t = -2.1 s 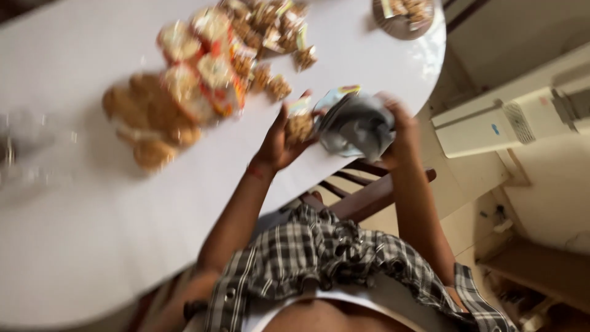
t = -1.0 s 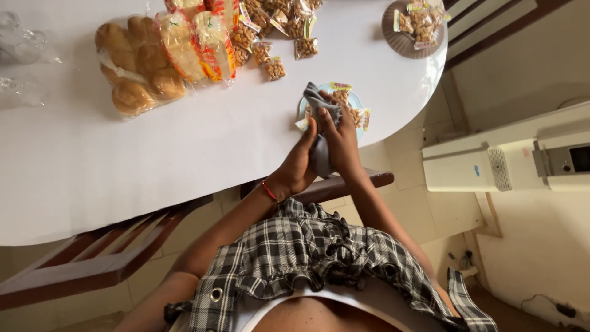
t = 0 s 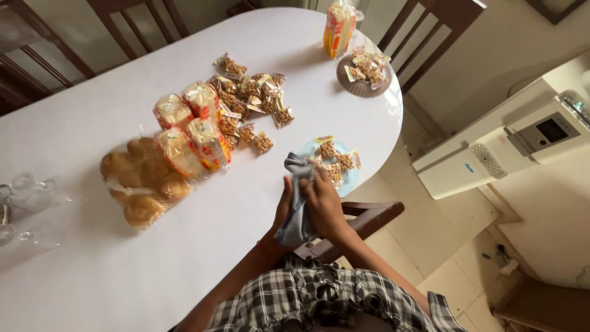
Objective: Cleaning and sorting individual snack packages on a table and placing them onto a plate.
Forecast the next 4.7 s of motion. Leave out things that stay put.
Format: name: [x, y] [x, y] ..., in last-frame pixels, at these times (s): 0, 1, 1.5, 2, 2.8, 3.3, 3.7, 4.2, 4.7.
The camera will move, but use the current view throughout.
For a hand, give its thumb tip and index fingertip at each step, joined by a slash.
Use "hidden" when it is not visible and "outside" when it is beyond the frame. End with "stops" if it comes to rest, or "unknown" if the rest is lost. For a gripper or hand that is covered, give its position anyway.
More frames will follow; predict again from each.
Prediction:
small clear snack packet: hidden hidden hidden [313, 172] hidden hidden [299, 175] hidden hidden
gray cleaning cloth: [297, 201] [323, 167] [327, 184] [337, 186] [309, 169] [316, 167] [344, 168] [305, 187] [303, 170]
left hand: [288, 182]/[313, 172] [303, 168]/[324, 159] [304, 174]/[315, 159] [297, 156]/[326, 148] [304, 168]/[323, 159] [303, 161]/[318, 143] [289, 167]/[298, 150] [294, 168]/[305, 152] [293, 160]/[301, 141]
right hand: [301, 182]/[301, 167] [320, 175]/[325, 157] [330, 185]/[329, 174] [334, 170]/[330, 166] [316, 164]/[317, 143] [327, 163]/[326, 149] [362, 157]/[358, 139] [311, 182]/[304, 166] [312, 173]/[314, 149]

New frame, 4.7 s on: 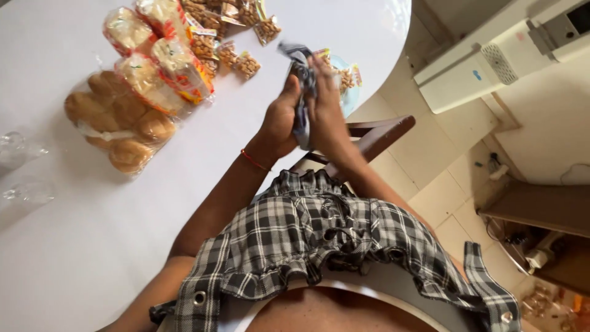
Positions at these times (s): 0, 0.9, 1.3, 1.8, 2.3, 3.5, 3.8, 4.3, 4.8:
small clear snack packet: hidden [273, 64] [283, 66] [297, 68] [312, 71] [306, 93] [305, 99] [305, 105] [318, 111]
gray cleaning cloth: [301, 90] [332, 109] [311, 79] [292, 81] [327, 82] [300, 79] [332, 83] [343, 126] [346, 130]
left hand: [288, 77]/[298, 53] [239, 54]/[266, 29] [302, 93]/[320, 73] [261, 63]/[298, 57] [269, 68]/[319, 53] [297, 95]/[314, 83] [278, 87]/[303, 72] [305, 91]/[312, 86] [304, 98]/[310, 94]
right hand: [311, 94]/[314, 62] [355, 100]/[357, 63] [318, 69]/[323, 48] [297, 106]/[300, 82] [310, 106]/[326, 58] [314, 85]/[321, 64] [342, 78]/[344, 74] [334, 100]/[335, 85] [334, 100]/[340, 104]

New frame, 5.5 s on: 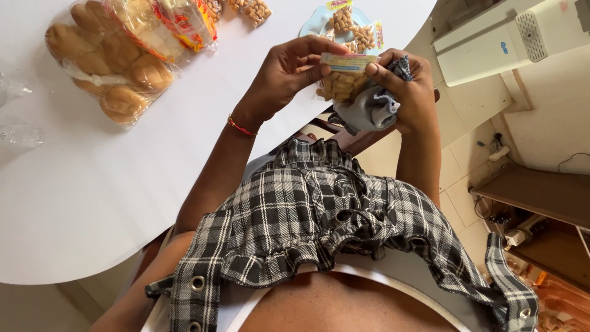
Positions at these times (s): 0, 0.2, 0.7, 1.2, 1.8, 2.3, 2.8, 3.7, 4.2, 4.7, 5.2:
gray cleaning cloth: [373, 104] [375, 106] [371, 107] [363, 109] [364, 110] [364, 111] [363, 116] [365, 118] [364, 118] [370, 101] [334, 58]
left hand: [330, 71]/[339, 52] [331, 72]/[334, 63] [330, 67]/[320, 68] [330, 71]/[324, 71] [331, 72]/[324, 72] [329, 75]/[324, 74] [343, 99]/[367, 69] [345, 96]/[368, 72] [345, 96]/[369, 75] [327, 55]/[358, 53] [322, 55]/[349, 45]
right hand: [369, 68]/[376, 72] [371, 68]/[377, 74] [368, 71]/[375, 76] [363, 79]/[362, 73] [363, 81]/[365, 76] [362, 83]/[365, 80] [360, 88]/[364, 86] [361, 90]/[365, 88] [362, 92]/[365, 91] [377, 70]/[373, 64] [338, 42]/[348, 13]

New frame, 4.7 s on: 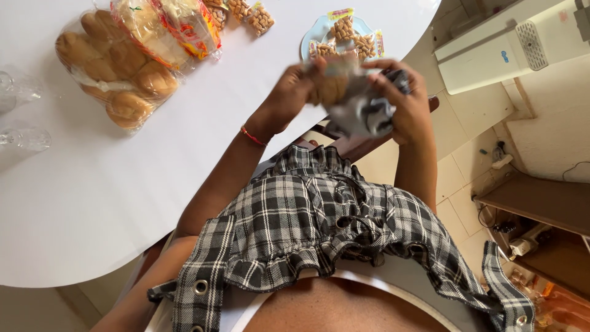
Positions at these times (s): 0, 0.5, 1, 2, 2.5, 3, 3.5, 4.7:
small clear snack packet: [334, 81] hidden hidden hidden [309, 92] [302, 54] hidden [327, 57]
gray cleaning cloth: [365, 109] [330, 68] [325, 41] [296, 69] [325, 83] [360, 60] [316, 51] [421, 53]
left hand: [321, 65]/[352, 63] [318, 65]/[344, 55] [312, 52]/[338, 40] [259, 43]/[305, 39] [304, 49]/[333, 50] [271, 40]/[295, 20] [307, 69]/[323, 57] [316, 38]/[330, 42]
right hand: [371, 79]/[367, 73] [333, 53]/[342, 25] [329, 58]/[348, 31] [297, 84]/[307, 43] [325, 90]/[324, 77] [370, 57]/[367, 58] [329, 57]/[337, 32] [435, 55]/[430, 52]

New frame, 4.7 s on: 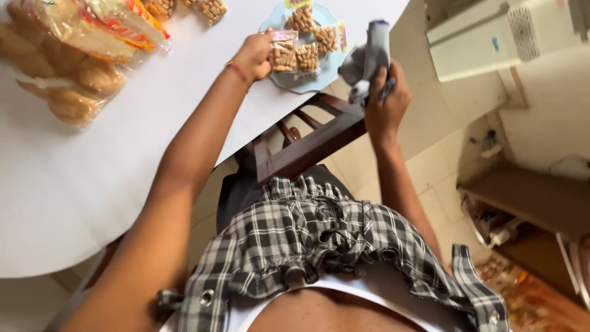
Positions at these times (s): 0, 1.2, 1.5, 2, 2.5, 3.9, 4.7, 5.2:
small clear snack packet: [283, 52] [300, 47] [303, 51] [306, 46] [306, 46] hidden hidden hidden
gray cleaning cloth: [367, 65] [349, 82] [360, 79] [394, 71] [373, 66] [165, 130] [58, 245] [32, 227]
left hand: [271, 29]/[287, 35] [302, 28]/[291, 26] [301, 73]/[306, 47] [218, 118]/[221, 107] [157, 108]/[160, 99] outside outside outside
right hand: [380, 69]/[377, 64] [369, 84]/[367, 79] [373, 85]/[370, 80] [395, 78]/[394, 82] [358, 78]/[360, 74] [89, 210]/[73, 197] outside outside

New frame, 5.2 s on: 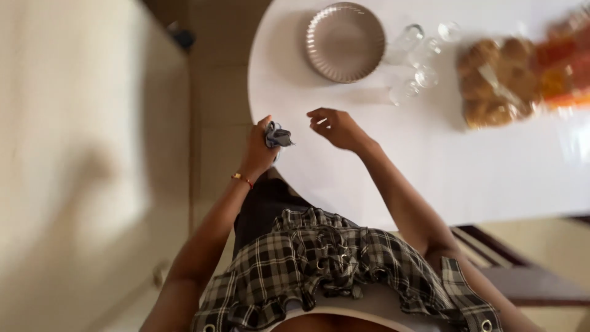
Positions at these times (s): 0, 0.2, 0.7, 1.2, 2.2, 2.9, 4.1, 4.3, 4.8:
gray cleaning cloth: [277, 136] [295, 120] [310, 115] [344, 113] [328, 115] stops
brown fluted plate: [345, 42] [345, 42] [393, 74] [416, 83] [449, 285] [533, 248] [486, 230] [472, 226] [490, 237]
left hand: [280, 143]/[270, 115] [292, 125]/[294, 97] [327, 129]/[340, 105] [331, 124]/[343, 105] [380, 239]/[380, 224] [460, 202]/[447, 202] [455, 201]/[438, 196] [449, 207]/[433, 204] [359, 168]/[357, 156]
right hand: [312, 126]/[308, 116] [339, 121]/[343, 106] [364, 119]/[368, 104] [381, 128]/[381, 124] [433, 304]/[441, 302] [519, 262]/[516, 256] [479, 233]/[485, 240] [473, 230]/[474, 239] [494, 237]/[503, 231]

